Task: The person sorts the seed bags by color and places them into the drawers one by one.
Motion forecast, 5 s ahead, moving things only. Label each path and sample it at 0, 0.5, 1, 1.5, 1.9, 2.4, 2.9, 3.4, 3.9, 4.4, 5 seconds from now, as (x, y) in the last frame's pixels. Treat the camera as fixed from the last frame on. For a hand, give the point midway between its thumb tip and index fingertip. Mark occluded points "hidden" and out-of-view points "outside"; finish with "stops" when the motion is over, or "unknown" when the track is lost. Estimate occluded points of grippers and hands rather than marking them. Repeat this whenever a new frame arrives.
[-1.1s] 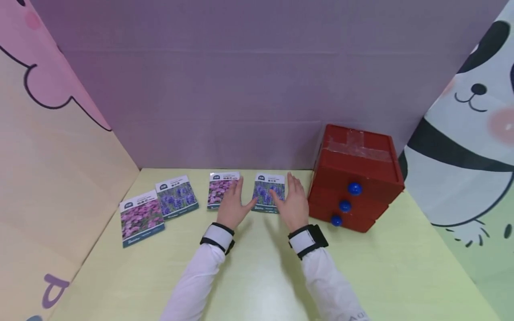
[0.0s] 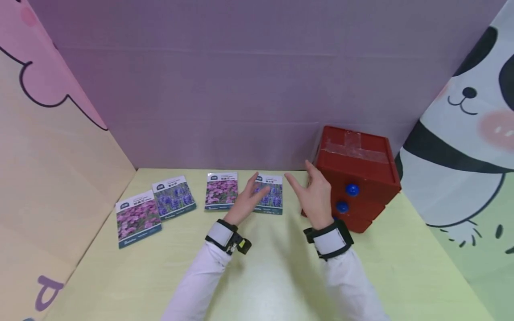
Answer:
left hand: (264, 178) (271, 174) (272, 171) (281, 174) (288, 178) (292, 181) (298, 185) (308, 186) (328, 188) (335, 189) (344, 188)
right hand: (297, 168) (315, 159) (338, 154) (369, 154) (387, 158) (398, 167) (394, 171) stops

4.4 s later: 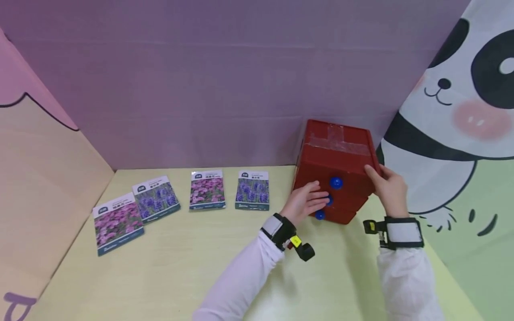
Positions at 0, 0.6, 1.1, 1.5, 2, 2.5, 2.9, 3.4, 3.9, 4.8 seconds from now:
red drawer with blue knob: (337, 177) (337, 177) (337, 177) (337, 177) (338, 178) (338, 179) (338, 182) (337, 186) (338, 190) (337, 196)
left hand: (320, 184) (328, 182) (333, 179) (333, 178) (336, 178) (337, 180) (337, 184) (337, 189) (337, 193) (336, 200)
right hand: (373, 164) (373, 164) (373, 164) (372, 164) (370, 166) (371, 168) (370, 172) (371, 175) (372, 178) (374, 178)

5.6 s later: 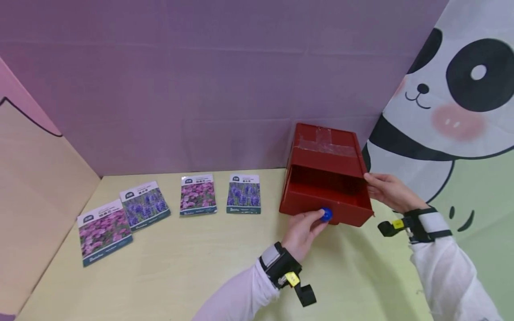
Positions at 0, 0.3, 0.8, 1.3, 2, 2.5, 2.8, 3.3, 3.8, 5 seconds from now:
left hand: (325, 211) (324, 213) (324, 218) (323, 224) (323, 229) (323, 230) (323, 229) (322, 236) (292, 199) (245, 167)

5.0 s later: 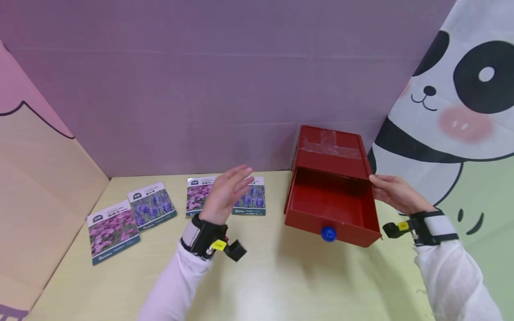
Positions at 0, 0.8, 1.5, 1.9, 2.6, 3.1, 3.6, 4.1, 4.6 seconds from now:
left hand: (249, 169) (236, 171) (222, 177) (216, 179) (206, 189) (196, 187) (190, 193) (191, 197) (193, 198)

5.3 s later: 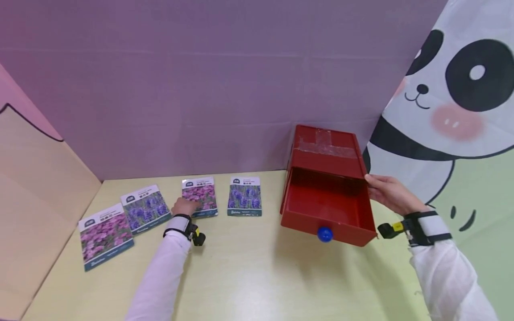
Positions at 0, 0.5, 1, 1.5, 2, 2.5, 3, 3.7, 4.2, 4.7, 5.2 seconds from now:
pink flower seed packet: (200, 197) (200, 197) (200, 197) (199, 197) (199, 197) (199, 196) (200, 195) (196, 184) (196, 174) (202, 166) (212, 162)
left hand: (195, 204) (196, 205) (193, 205) (194, 207) (193, 206) (193, 205) (194, 203) (196, 196) (192, 184) (196, 175) (206, 172)

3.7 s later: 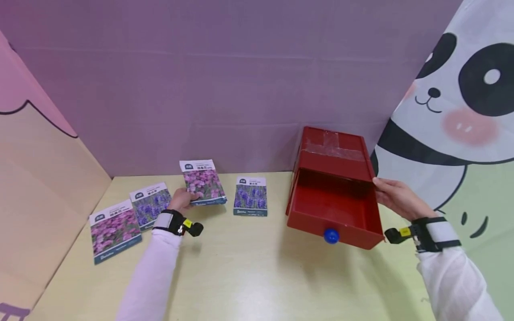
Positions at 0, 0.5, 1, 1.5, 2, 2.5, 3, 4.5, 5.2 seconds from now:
pink flower seed packet: (203, 183) (203, 173) (209, 165) (220, 162) (236, 160) (258, 164) (278, 172) (326, 202) (333, 203)
left hand: (202, 194) (199, 183) (203, 174) (214, 171) (227, 170) (247, 176) (267, 179) (313, 203) (319, 202)

